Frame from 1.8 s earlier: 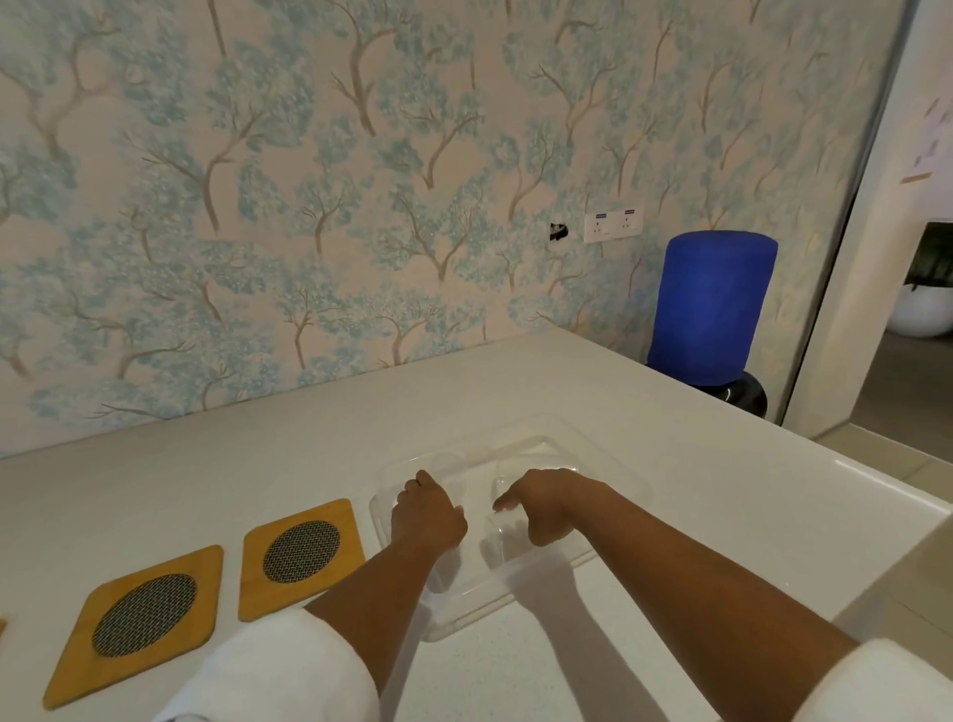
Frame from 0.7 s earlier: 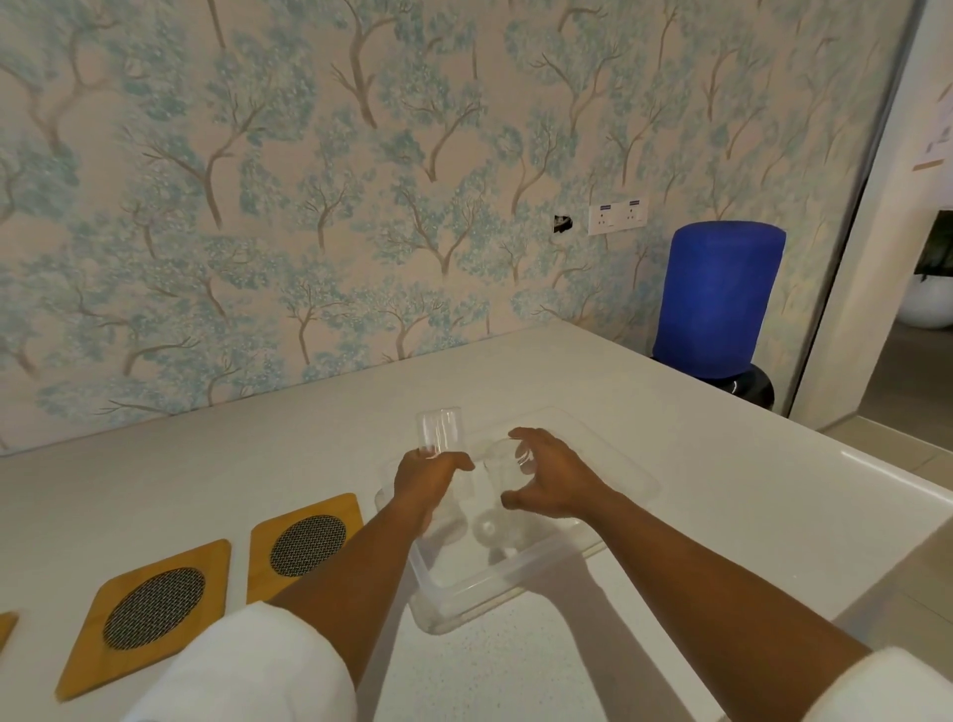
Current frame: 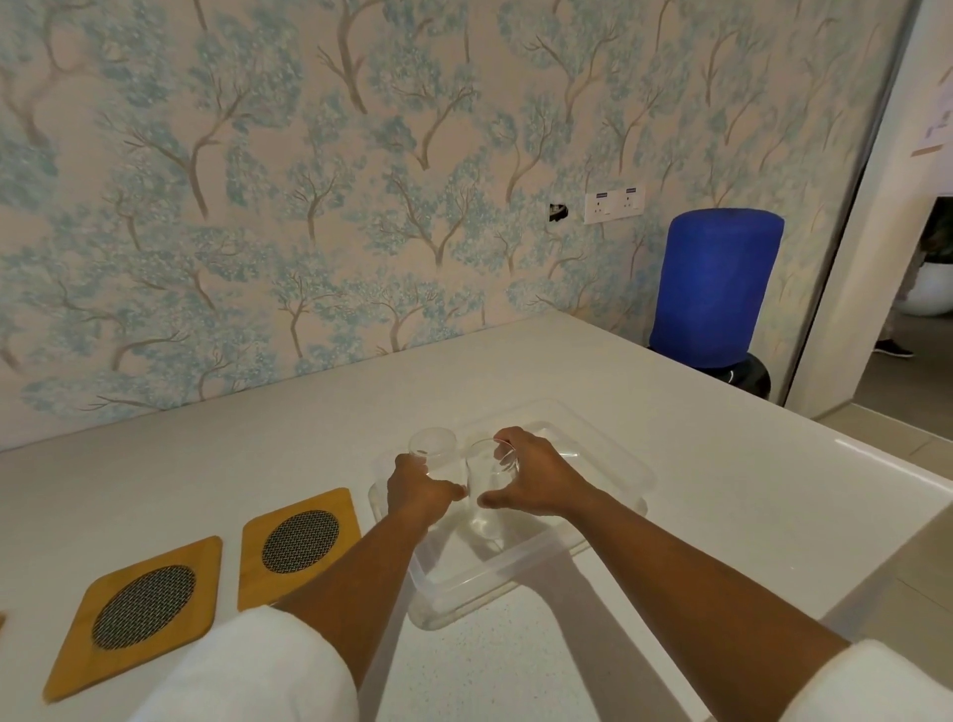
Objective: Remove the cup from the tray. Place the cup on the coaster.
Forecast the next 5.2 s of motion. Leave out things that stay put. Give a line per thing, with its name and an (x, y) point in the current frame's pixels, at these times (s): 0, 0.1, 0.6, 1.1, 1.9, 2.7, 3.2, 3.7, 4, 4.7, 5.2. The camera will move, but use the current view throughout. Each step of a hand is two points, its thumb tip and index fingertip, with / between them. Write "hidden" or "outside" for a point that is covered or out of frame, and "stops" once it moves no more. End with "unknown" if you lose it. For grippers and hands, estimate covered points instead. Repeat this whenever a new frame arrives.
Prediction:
clear drinking glass: (490, 476) (488, 478) (489, 490) (489, 490) (489, 490) (489, 490) (490, 484) (489, 472) (474, 433) (366, 424) (303, 480)
clear drinking glass: hidden hidden hidden (532, 452) (526, 430) (525, 442) stops
left hand: (467, 488)/(422, 461) (467, 489)/(423, 461) (461, 501)/(399, 443) (458, 479)/(415, 417) (459, 478)/(422, 420) (455, 481)/(418, 423) (448, 482)/(402, 431) (387, 510)/(370, 481) (393, 569)/(377, 535) (389, 608)/(384, 566) (381, 621)/(370, 581)
right hand: (475, 501)/(495, 438) (472, 506)/(494, 437) (533, 447)/(537, 419) (540, 471)/(527, 437) (517, 446)/(552, 397) (532, 469)/(551, 435) (477, 498)/(505, 442) (472, 486)/(493, 442) (455, 449)/(483, 405) (332, 429)/(373, 387) (273, 496)/(309, 447)

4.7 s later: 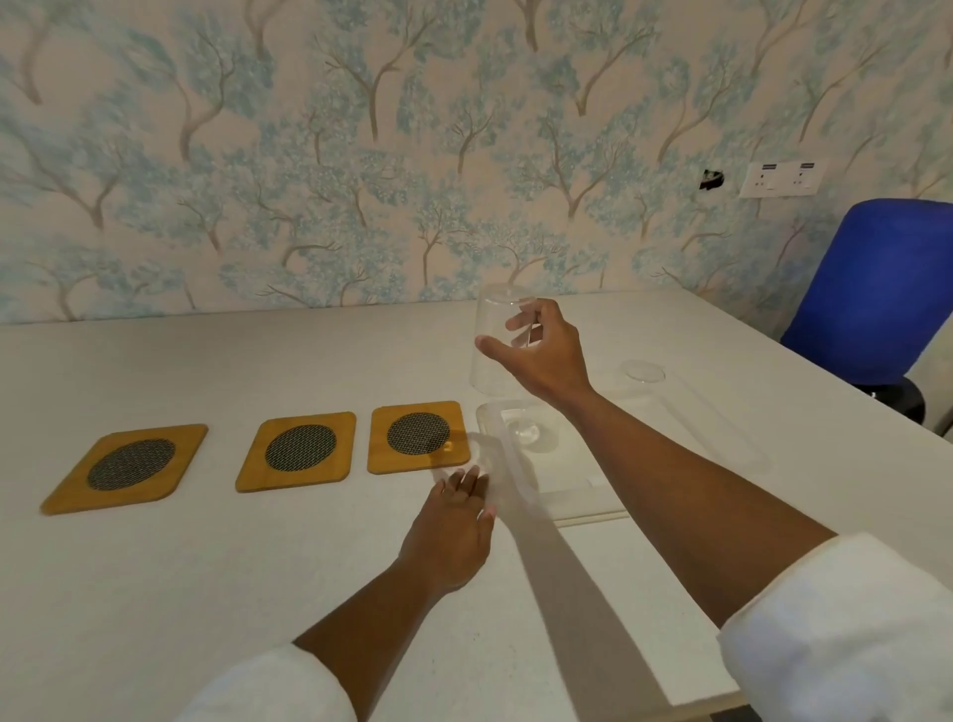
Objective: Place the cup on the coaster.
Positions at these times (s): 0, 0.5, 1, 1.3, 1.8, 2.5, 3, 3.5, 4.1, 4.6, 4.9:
clear drinking glass: (503, 341) (435, 379) (428, 398) (419, 404) stops
clear drinking glass: (542, 401) (542, 401) (542, 401) (542, 401) (542, 401) (542, 401) (544, 396) (511, 342) (368, 333) (309, 374) (301, 395)
left hand: (488, 503)/(485, 470) (479, 511)/(471, 480) (493, 502)/(485, 462) (489, 503)/(481, 464) (490, 503)/(482, 464) (490, 502)/(482, 466) (490, 503)/(482, 468) (485, 502)/(478, 468) (382, 513)/(373, 479) stops
right hand: (479, 336)/(516, 310) (415, 384)/(445, 353) (411, 404)/(438, 375) (398, 413)/(427, 382) (410, 378)/(455, 341) (512, 393)/(573, 381) (520, 398)/(561, 383) (483, 339)/(523, 325) (337, 337)/(378, 320) (279, 376)/(323, 356) (271, 405)/(315, 383)

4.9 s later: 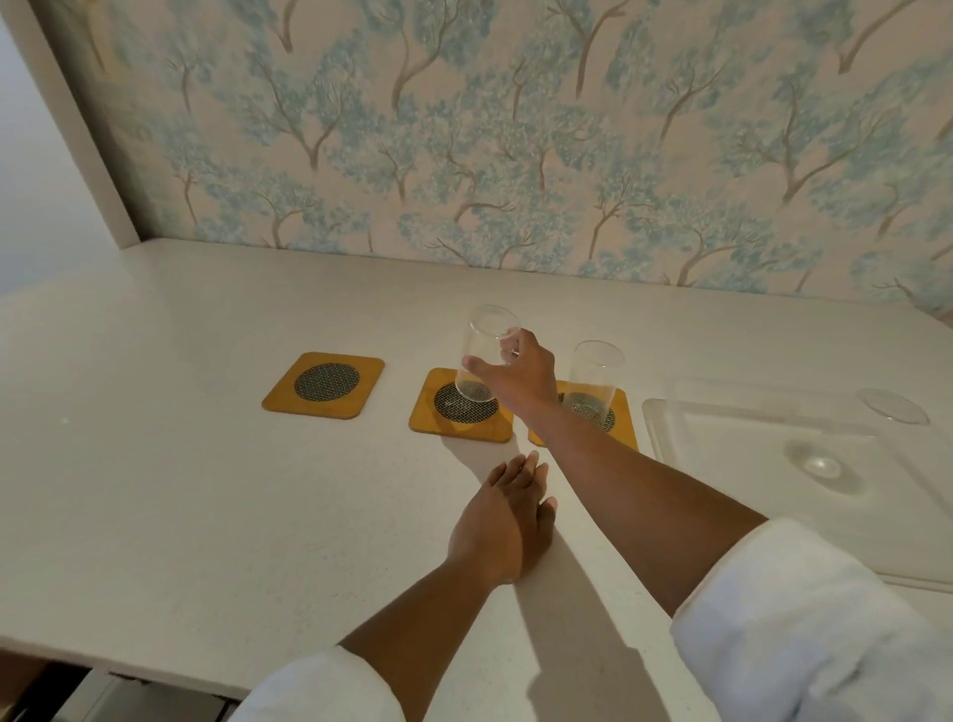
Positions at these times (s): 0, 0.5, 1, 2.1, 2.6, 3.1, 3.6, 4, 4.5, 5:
clear drinking glass: (485, 353) (472, 372) stops
clear drinking glass: (862, 433) (862, 433) (862, 433) (862, 433) (862, 433) (861, 437) (844, 428) (790, 357) (645, 304) (511, 257)
left hand: (549, 494)/(542, 456) (548, 492)/(548, 468) (547, 492)/(545, 468) (629, 505)/(612, 464) (642, 511)/(622, 466) (643, 513)/(622, 465) (642, 514)/(622, 468) (638, 511)/(621, 468) (500, 478)/(494, 452) (389, 446)/(382, 422)
right hand: (463, 357)/(500, 343) (453, 380)/(487, 358) (455, 384)/(491, 365) (746, 339)/(829, 334) (830, 403)/(943, 423) (823, 423)/(909, 442) (828, 424)/(890, 430) (764, 357)/(817, 350) (629, 289)/(683, 269) (483, 256)/(538, 231)

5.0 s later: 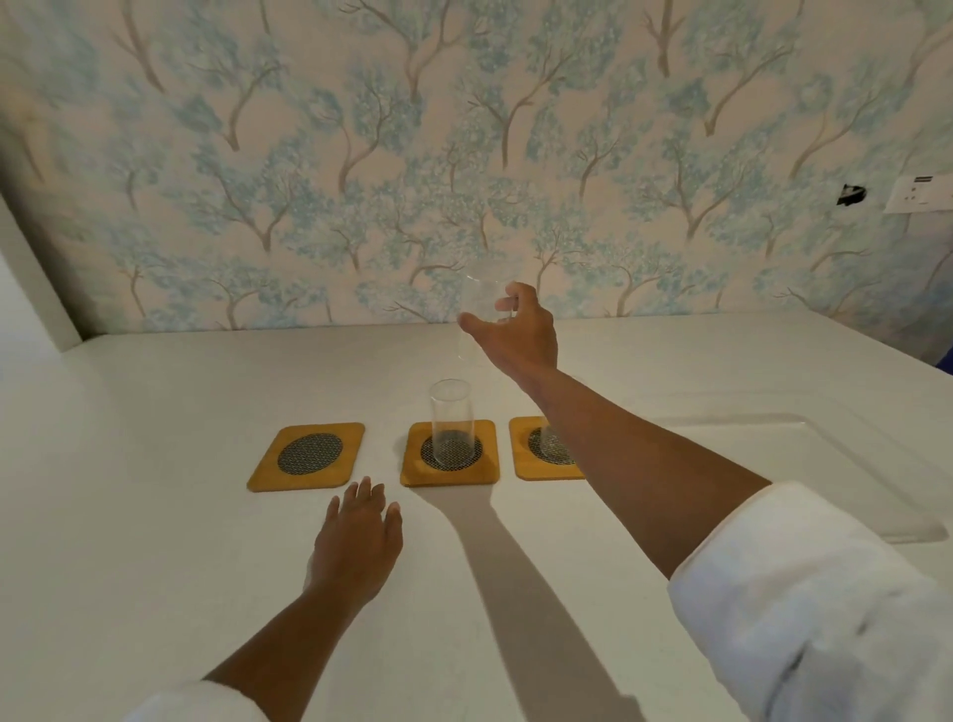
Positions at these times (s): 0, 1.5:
clear drinking glass: (484, 313) (314, 410)
right hand: (463, 315)/(505, 288) (291, 420)/(329, 392)

